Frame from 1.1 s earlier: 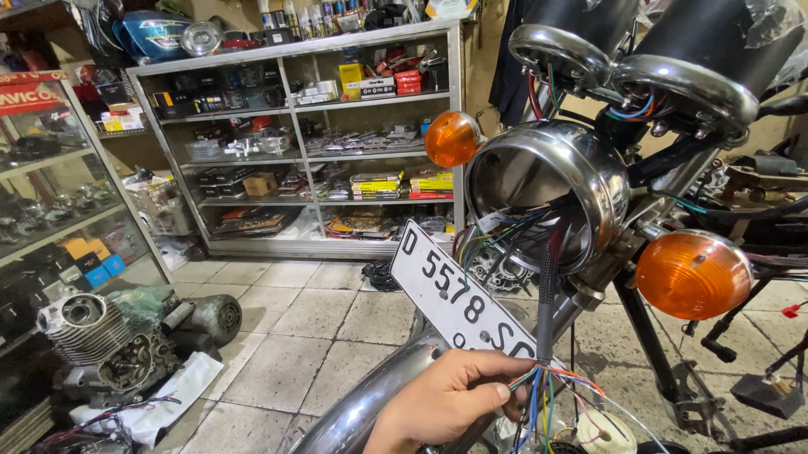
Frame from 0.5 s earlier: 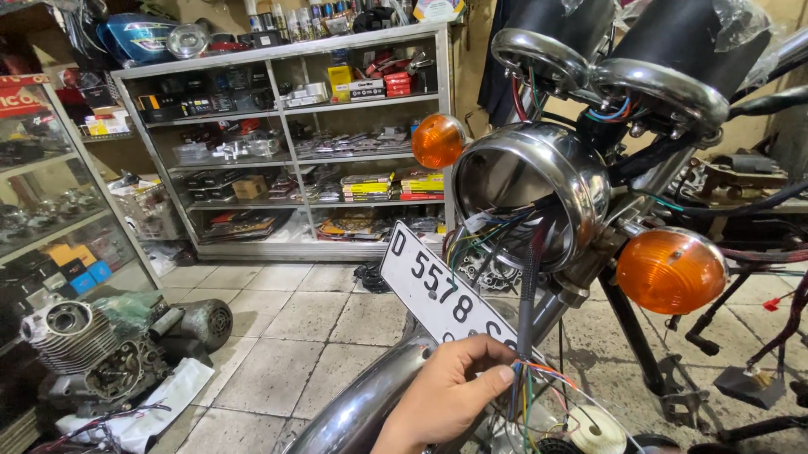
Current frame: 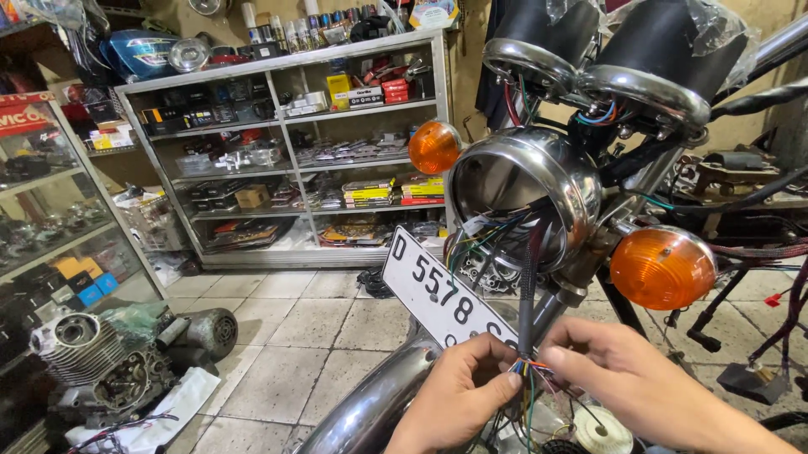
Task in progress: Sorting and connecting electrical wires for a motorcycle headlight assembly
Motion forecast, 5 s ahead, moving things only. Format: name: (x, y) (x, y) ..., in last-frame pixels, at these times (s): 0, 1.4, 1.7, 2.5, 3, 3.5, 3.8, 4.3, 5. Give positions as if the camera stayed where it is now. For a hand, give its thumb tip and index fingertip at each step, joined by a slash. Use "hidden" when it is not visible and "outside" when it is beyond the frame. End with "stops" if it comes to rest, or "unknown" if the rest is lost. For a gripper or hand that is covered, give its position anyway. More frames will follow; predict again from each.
black-sleeved bundle of coloured wires: (525, 358) (526, 351) (521, 350) (487, 338) (486, 349) (483, 327) (489, 323) (491, 337) (475, 313)
left hand: (518, 378)/(516, 371) (525, 362)/(517, 373) (520, 359)/(513, 371) (499, 347)/(500, 359) (488, 371)/(508, 363) (478, 351)/(454, 380) (476, 357)/(468, 389) (491, 364)/(492, 399) (473, 346)/(467, 374)
right hand: (546, 359)/(545, 373) (525, 329)/(513, 322) (522, 317)/(516, 309) (523, 335)/(491, 320) (491, 345)/(502, 339) (485, 313)/(494, 312) (504, 299)/(499, 307) (454, 328)/(492, 328) (443, 297)/(472, 299)

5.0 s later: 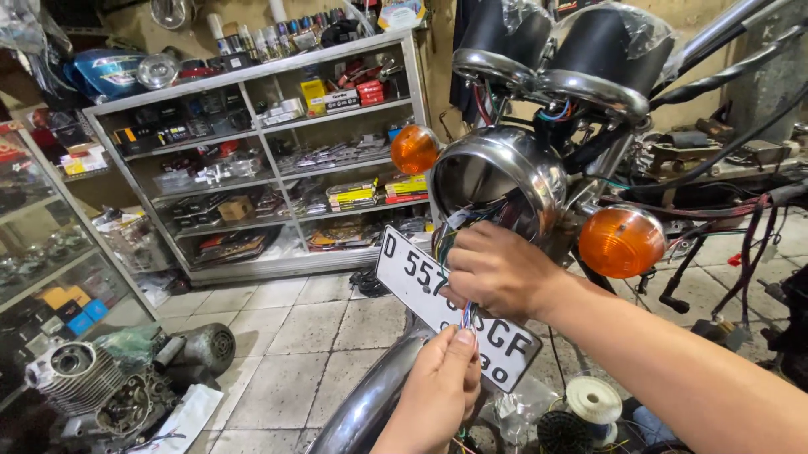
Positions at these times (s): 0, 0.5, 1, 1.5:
black-sleeved bundle of coloured wires: (471, 300) (479, 299) (506, 312) (508, 313)
left hand: (472, 332)/(469, 358) (467, 346)/(477, 360) (482, 375)/(464, 398) (514, 330)/(511, 332)
right hand: (440, 288)/(467, 286) (475, 292)/(471, 279) (504, 341)/(488, 324) (513, 348)/(510, 339)

